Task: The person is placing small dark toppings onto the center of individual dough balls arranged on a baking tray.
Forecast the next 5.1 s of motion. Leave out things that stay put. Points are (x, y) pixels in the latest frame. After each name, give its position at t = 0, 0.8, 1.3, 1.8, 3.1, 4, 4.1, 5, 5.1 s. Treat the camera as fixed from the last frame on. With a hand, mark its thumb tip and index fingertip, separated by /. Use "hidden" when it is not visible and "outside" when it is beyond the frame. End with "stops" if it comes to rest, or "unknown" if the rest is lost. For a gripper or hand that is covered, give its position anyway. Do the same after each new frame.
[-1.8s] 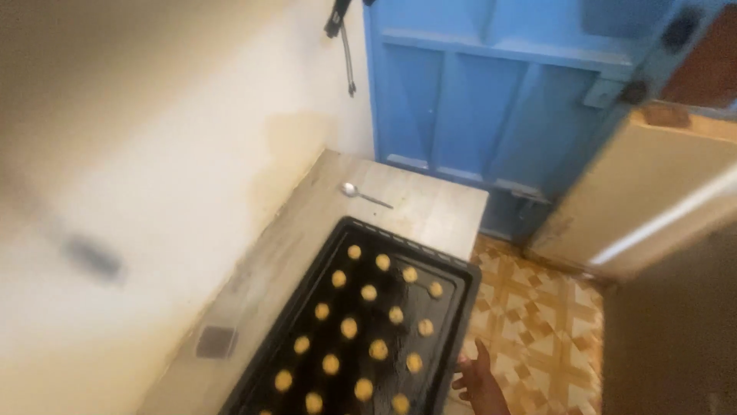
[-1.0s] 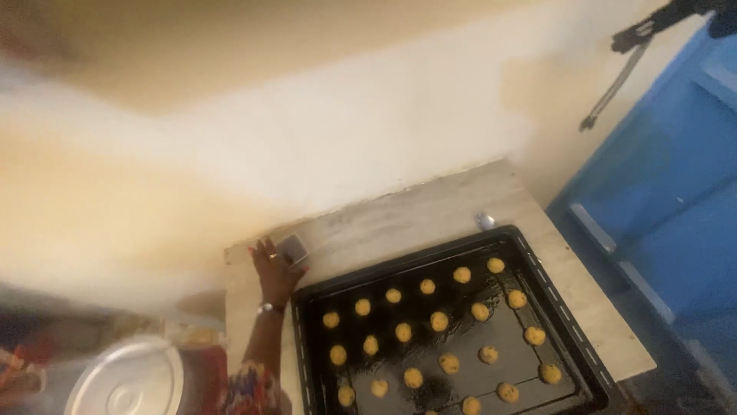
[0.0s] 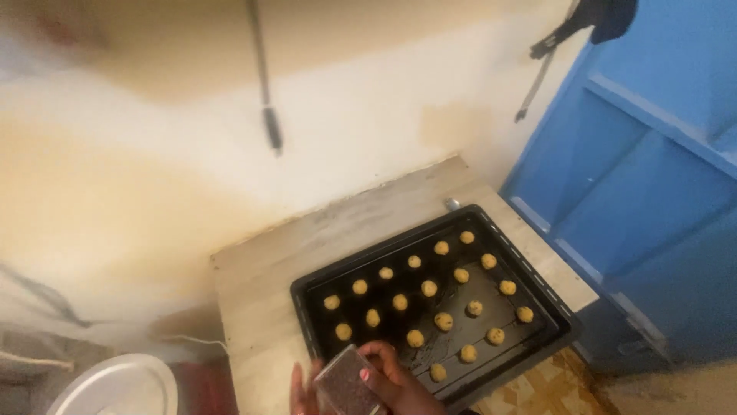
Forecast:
small clear container of chocolate chips: (349, 386) outside outside outside outside hidden hidden (284, 392) (284, 392)
clear plastic lid: (349, 383) outside outside (292, 400) hidden hidden hidden hidden hidden
right hand: (362, 372)/(356, 359) outside outside (301, 381)/(283, 377) outside outside outside outside (338, 396)/(335, 396)

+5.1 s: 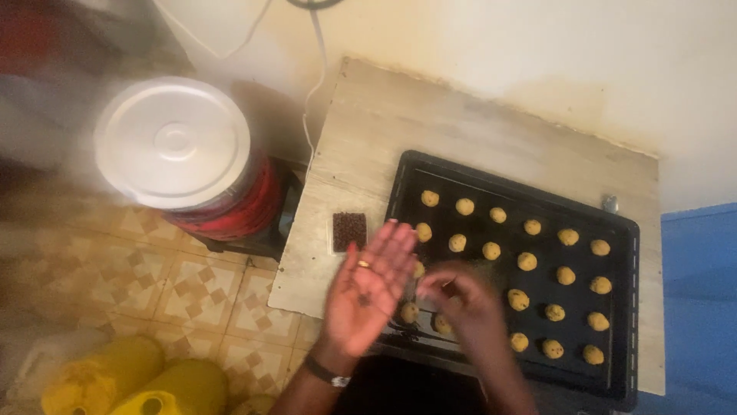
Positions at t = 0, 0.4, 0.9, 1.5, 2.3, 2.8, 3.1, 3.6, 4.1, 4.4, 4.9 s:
small handful of chocolate chips: (365, 300) (310, 318) (323, 321) (332, 329) (363, 335) (343, 331) (338, 332) (336, 331) (360, 338) (378, 340) (382, 338)
left hand: (350, 242)/(391, 222) (294, 269)/(324, 242) (309, 271)/(340, 246) (318, 276)/(351, 252) (342, 280)/(390, 263) (326, 277)/(371, 257) (323, 277)/(366, 259) (322, 278)/(364, 260) (342, 279)/(390, 266) (357, 280)/(410, 272) (371, 278)/(420, 269)
right hand: (422, 287)/(419, 285) (424, 271)/(427, 275) (422, 274)/(419, 269) (438, 290)/(423, 270) (376, 333)/(367, 324) (425, 313)/(428, 314) (417, 318)/(419, 323) (421, 315)/(423, 317) (394, 334)/(393, 322) (383, 343)/(382, 335) (450, 331)/(449, 332)

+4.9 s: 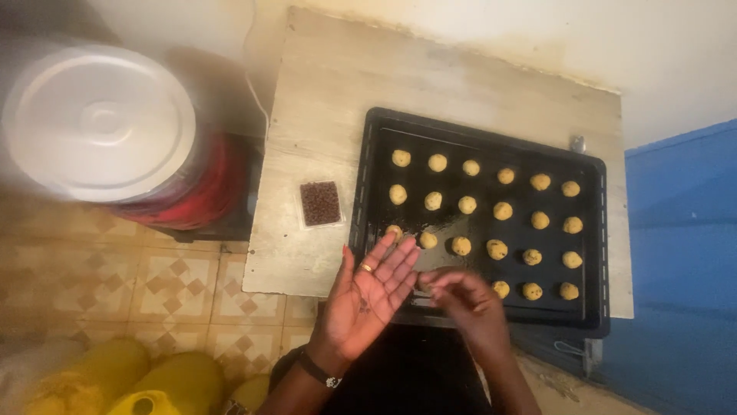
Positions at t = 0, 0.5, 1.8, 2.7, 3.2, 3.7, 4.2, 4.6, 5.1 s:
small handful of chocolate chips: (364, 307) (398, 317) (404, 325) (353, 307) (364, 300) (364, 305) (333, 307) (325, 306) (325, 301)
left hand: (346, 247)/(396, 231) (394, 260)/(440, 255) (402, 265)/(451, 261) (334, 253)/(377, 233) (334, 249)/(385, 231) (336, 249)/(391, 236) (309, 252)/(351, 229) (300, 254)/(341, 228) (299, 251)/(339, 226)
right hand: (433, 290)/(432, 290) (445, 295)/(424, 285) (425, 313)/(422, 304) (436, 243)/(438, 240) (395, 292)/(390, 285) (376, 301)/(373, 296) (405, 200)/(408, 203) (406, 193)/(408, 196) (412, 200)/(410, 184)

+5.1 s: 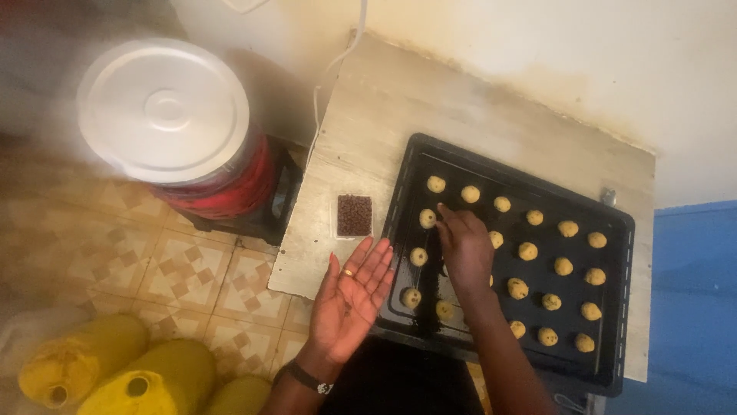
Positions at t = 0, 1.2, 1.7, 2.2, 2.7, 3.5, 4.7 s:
small handful of chocolate chips: (349, 309) (364, 316) (324, 324) (329, 321) (334, 317) hidden hidden
left hand: (333, 256)/(372, 238) (333, 258)/(388, 241) (304, 273)/(348, 251) (307, 268)/(342, 252) (305, 257)/(354, 233) (353, 268)/(402, 259) (311, 275)/(346, 256)
right hand: (440, 224)/(441, 208) (376, 312)/(376, 303) (451, 182)/(448, 184) (446, 185)/(445, 177) (426, 257)/(421, 251) (442, 289)/(433, 290) (486, 184)/(474, 169)

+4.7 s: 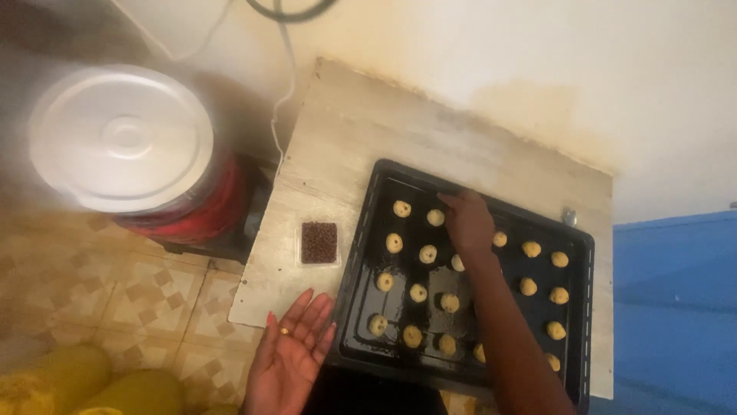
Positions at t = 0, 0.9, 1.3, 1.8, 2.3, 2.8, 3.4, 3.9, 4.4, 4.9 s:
small handful of chocolate chips: hidden hidden hidden hidden hidden hidden hidden (319, 249) (320, 343) (339, 333)
left hand: (271, 316)/(310, 293) (255, 315)/(296, 291) (250, 315)/(290, 291) (239, 316)/(282, 292) (240, 315)/(282, 288) (244, 313)/(286, 288) (241, 311)/(279, 284) (245, 290)/(282, 265) (301, 281)/(345, 261) (352, 296)/(397, 287)
right hand: (454, 212)/(442, 197) (446, 194)/(441, 197) (447, 203)/(443, 201) (442, 202)/(444, 209) (445, 209)/(445, 212) (452, 221)/(457, 222) (318, 253)/(316, 245) (319, 253)/(317, 249) (320, 338)/(322, 335) (369, 355)/(364, 342)

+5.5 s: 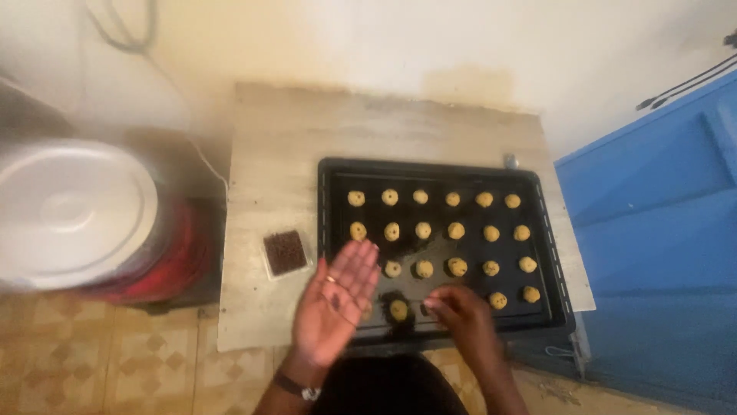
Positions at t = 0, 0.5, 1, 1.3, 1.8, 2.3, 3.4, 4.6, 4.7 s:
small handful of chocolate chips: (335, 303) (320, 309) (334, 314) (342, 315) (374, 317) (390, 325) (376, 320) (379, 328) (377, 327)
left hand: (322, 258)/(357, 241) (302, 272)/(329, 247) (317, 275)/(343, 252) (326, 276)/(353, 254) (354, 274)/(391, 258) (378, 279)/(414, 269) (365, 276)/(399, 265) (359, 280)/(398, 268) (358, 280)/(396, 266)
right hand: (425, 303)/(427, 305) (407, 313)/(407, 314) (401, 314)/(407, 317) (411, 312)/(412, 310) (403, 318)/(404, 308) (400, 322)/(400, 319) (439, 309)/(440, 311) (444, 276)/(439, 274) (442, 269)/(439, 268)

